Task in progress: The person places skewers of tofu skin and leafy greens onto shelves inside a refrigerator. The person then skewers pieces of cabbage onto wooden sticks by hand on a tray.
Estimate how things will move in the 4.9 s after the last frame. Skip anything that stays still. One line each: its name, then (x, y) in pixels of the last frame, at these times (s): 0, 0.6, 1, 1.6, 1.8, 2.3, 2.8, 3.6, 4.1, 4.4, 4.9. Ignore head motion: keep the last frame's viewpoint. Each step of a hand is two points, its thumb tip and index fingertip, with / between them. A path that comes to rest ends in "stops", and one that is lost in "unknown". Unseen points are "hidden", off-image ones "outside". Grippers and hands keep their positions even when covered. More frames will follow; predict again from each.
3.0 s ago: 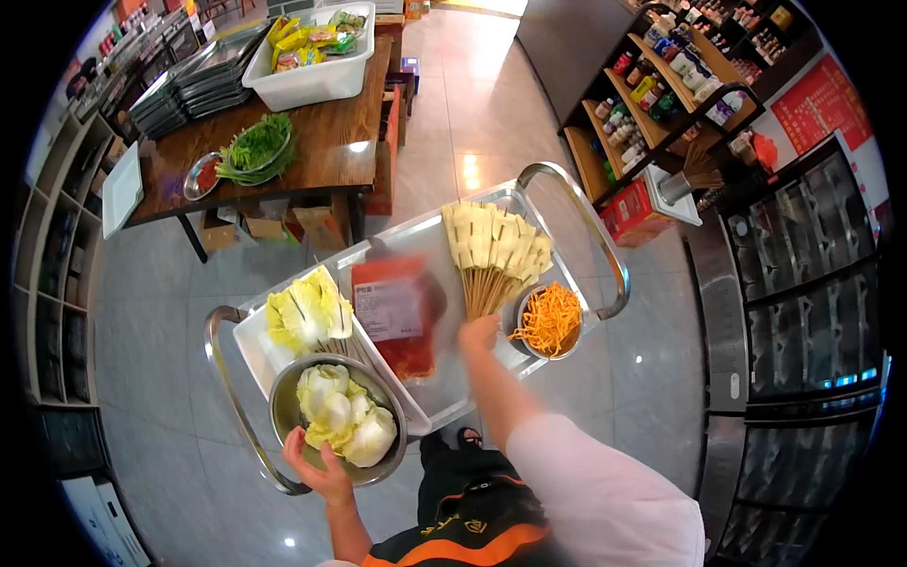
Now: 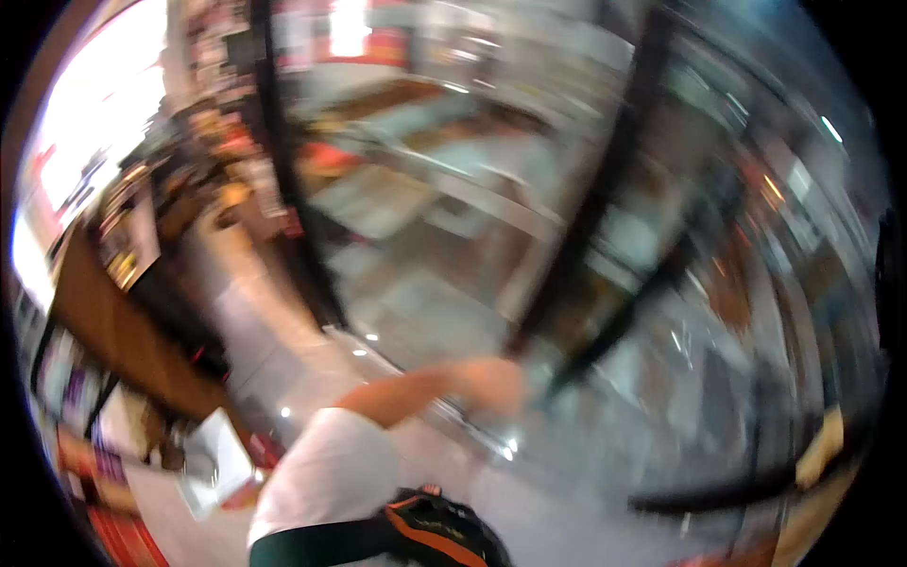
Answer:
large bunch of tofu skin skewers: (822, 489) (746, 566) (685, 512) (658, 484) (670, 479) (665, 490) (673, 489) (664, 485) (659, 478) (649, 476) (672, 465)
sliding glass refrigerator door: (694, 340) (622, 294) (490, 227) stops
left hand: (499, 388)/(500, 383) (442, 387)/(447, 377) (614, 563)/(636, 543) (632, 541)/(637, 527) (629, 543)/(650, 520) (678, 436)/(680, 441) (681, 432)/(682, 431) (662, 418)/(663, 407) (654, 446)/(650, 412) (643, 437)/(642, 407) (646, 306)/(656, 289)
right hand: (695, 561)/(689, 564) outside outside (602, 553)/(608, 541) (611, 546)/(615, 538) (617, 552)/(620, 550) (606, 560)/(612, 555) (598, 565)/(601, 560) (597, 557)/(600, 552) (599, 552)/(603, 546) (637, 554)/(641, 542)

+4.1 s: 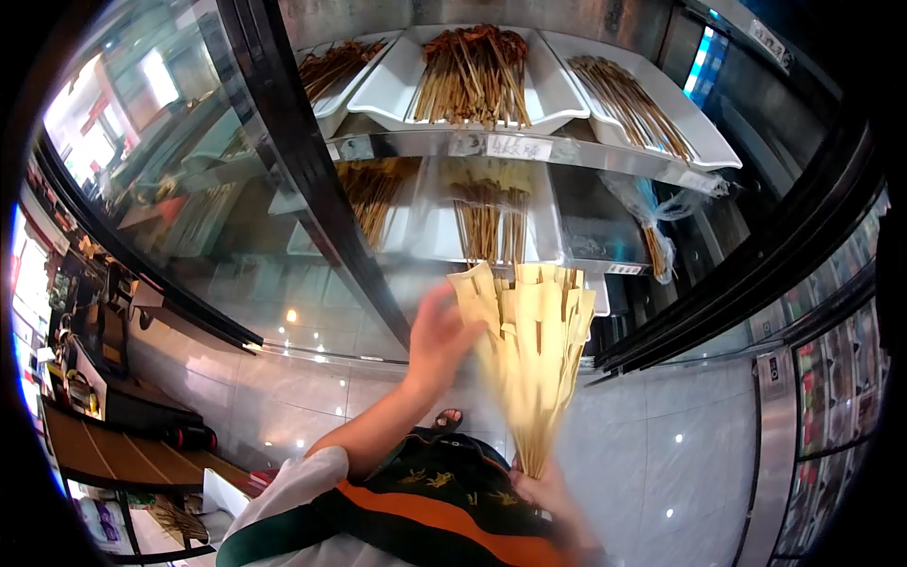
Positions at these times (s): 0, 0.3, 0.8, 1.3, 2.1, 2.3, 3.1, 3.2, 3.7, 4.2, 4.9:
large bunch of tofu skin skewers: (531, 361) (544, 359) (560, 335) (504, 279) (533, 212) (529, 217) (522, 216) (526, 218) (552, 200) (522, 190) (514, 178)
clear plastic cover sheet: (489, 201) (489, 201) (489, 192) (490, 179) (497, 170) (499, 168) (549, 181) (554, 178) (556, 176) stops
left hand: (478, 324)/(455, 285) (470, 317)/(455, 282) (463, 172)/(467, 150) (442, 141)/(441, 122) (441, 143)/(440, 119) (460, 134)/(456, 108) (487, 159)/(490, 139) (486, 134)/(486, 114) (468, 113)/(484, 95) (478, 130)/(493, 110) (470, 119)/(495, 104)
right hand: (510, 477)/(514, 469) (516, 469)/(520, 460) (554, 466)/(556, 449) (582, 371)/(577, 366) (561, 273)/(572, 281) (542, 267)/(552, 275) (527, 272)/(540, 266) (531, 276)/(542, 269) (559, 240)/(567, 240) (520, 231)/(526, 222) (492, 203)/(494, 200)

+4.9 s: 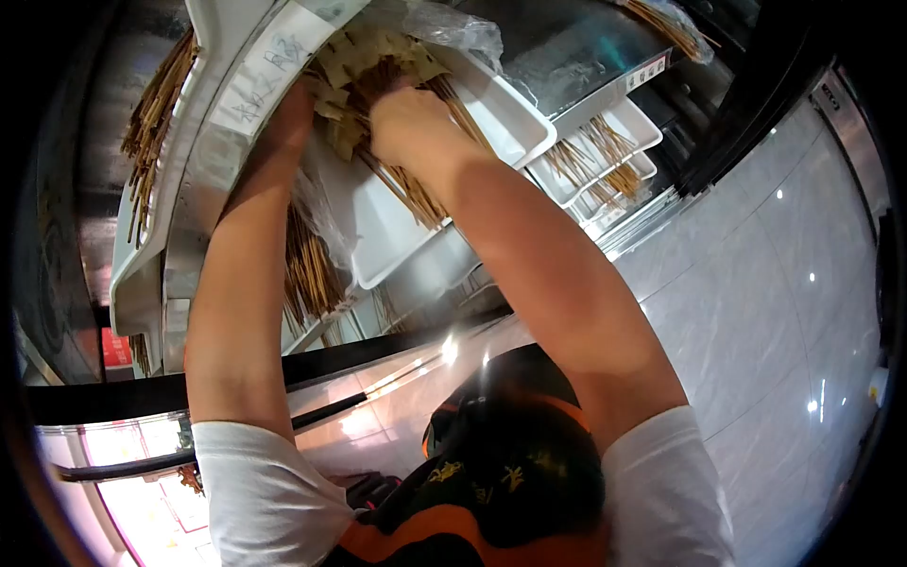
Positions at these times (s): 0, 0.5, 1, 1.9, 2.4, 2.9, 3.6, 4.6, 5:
large bunch of tofu skin skewers: (383, 88) (388, 107) (416, 99) (416, 99) (416, 99) (416, 99) hidden hidden hidden
small bunch of tofu skin skewers: (655, 20) (655, 20) (655, 20) (655, 20) (640, 6) outside outside outside outside
clear plastic cover sheet: (432, 24) (439, 23) (466, 21) (452, 40) (452, 40) (452, 40) hidden hidden hidden
left hand: (282, 84)/(285, 41) (280, 85)/(280, 42) (332, 112)/(344, 58) (380, 135)/(365, 134) (421, 89)/(389, 52) (565, 122)/(551, 68) outside outside outside
right hand: (387, 143)/(394, 133) (439, 162)/(423, 106) (433, 180)/(437, 126) (470, 90)/(458, 58) (637, 2)/outside (650, 23)/(652, 13) outside outside outside

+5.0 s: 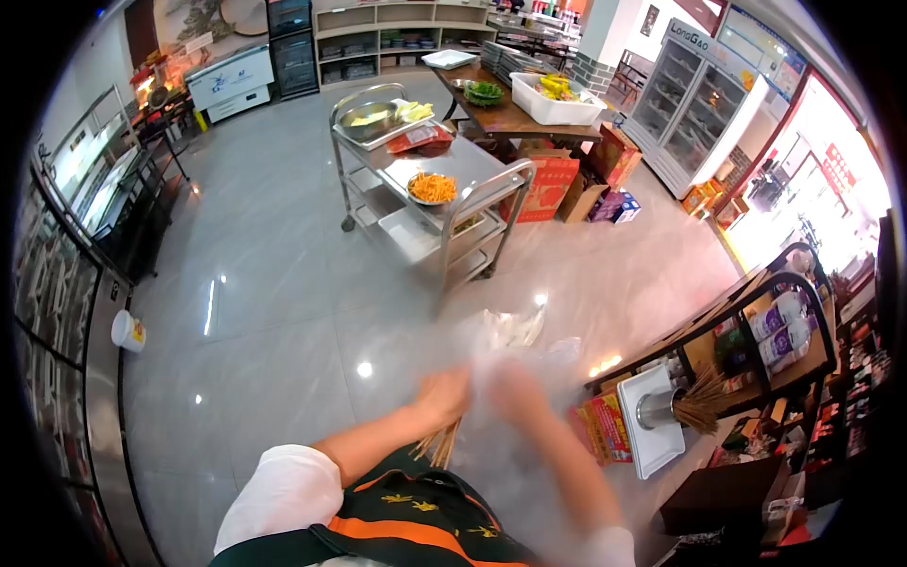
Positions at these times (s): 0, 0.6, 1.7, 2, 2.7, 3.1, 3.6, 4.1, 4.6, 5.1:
clear plastic bag: (507, 347) (503, 281) (326, 216) (253, 165) (254, 118) (303, 76) (358, 65) (388, 61) (417, 56) (412, 60)
small bunch of tofu skin skewers: (471, 380) (490, 280) (333, 199) (245, 160) (274, 106) (310, 78) (352, 52) (391, 34) (429, 30) (451, 59)
left hand: (472, 386)/(466, 373) (466, 258)/(467, 249) (296, 197)/(310, 206) (236, 147)/(242, 159) (229, 95)/(233, 100) (304, 62)/(312, 64) (362, 51)/(370, 54) (390, 45)/(394, 49) (411, 50)/(415, 53) (417, 49)/(421, 52)
right hand: (491, 385)/(493, 376) (550, 258)/(552, 259) (376, 196)/(370, 190) (296, 164)/(276, 162) (281, 110)/(283, 120) (305, 82)/(299, 87) (339, 46)/(346, 54) (394, 27)/(392, 33) (426, 20)/(425, 25) (443, 60)/(445, 65)

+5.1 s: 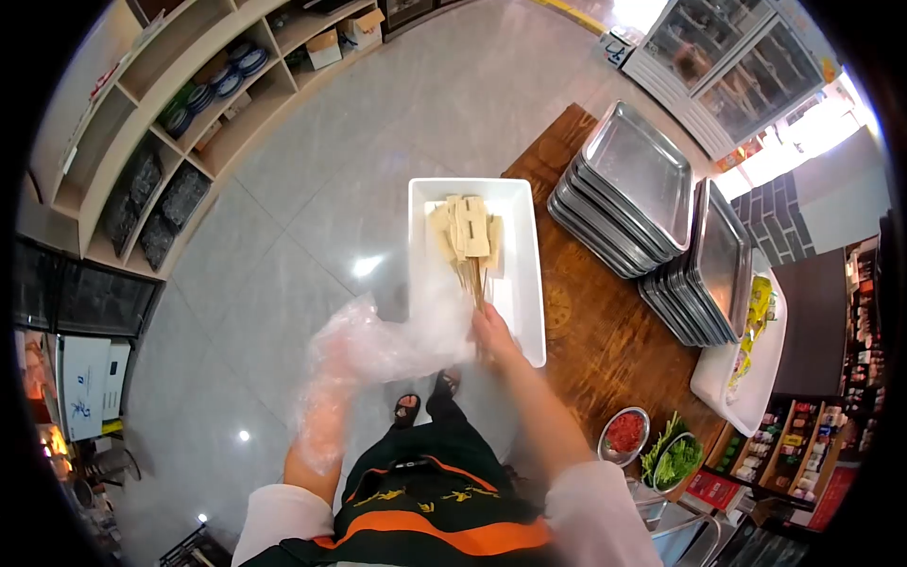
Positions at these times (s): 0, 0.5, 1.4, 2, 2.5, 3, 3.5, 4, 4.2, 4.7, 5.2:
clear plastic bag: (368, 361) (399, 366) (396, 516) outside outside outside outside outside outside outside outside
small bunch of tofu skin skewers: (468, 252) (473, 252) (532, 525) outside outside outside outside outside outside outside outside
white rectangular plastic tray: (476, 269) (477, 267) (541, 511) outside outside outside outside outside outside outside outside
left hand: (347, 324)/(364, 314) (410, 318)/(419, 316) (464, 514)/(472, 514) outside outside outside outside outside outside outside outside
right hand: (473, 309)/(472, 302) (535, 322)/(546, 314) (499, 556)/(514, 555) outside outside outside outside outside outside outside outside

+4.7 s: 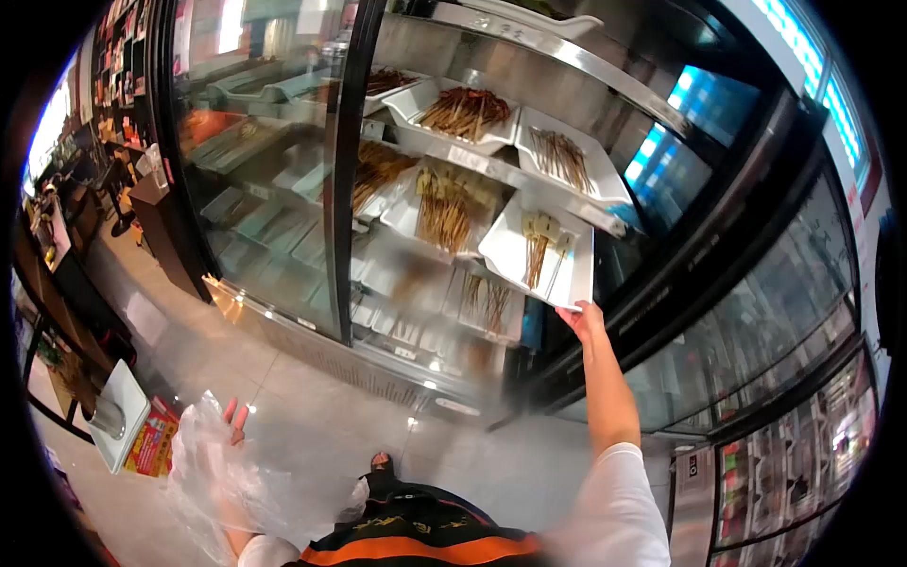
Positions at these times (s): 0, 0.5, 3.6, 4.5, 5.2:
clear plastic bag: (234, 485) (232, 443) hidden hidden hidden
left hand: (205, 407)/(224, 393) (220, 341)/(238, 328) unknown
right hand: (576, 302)/(573, 295) (567, 284)/(566, 283) (227, 452)/(234, 442) unknown

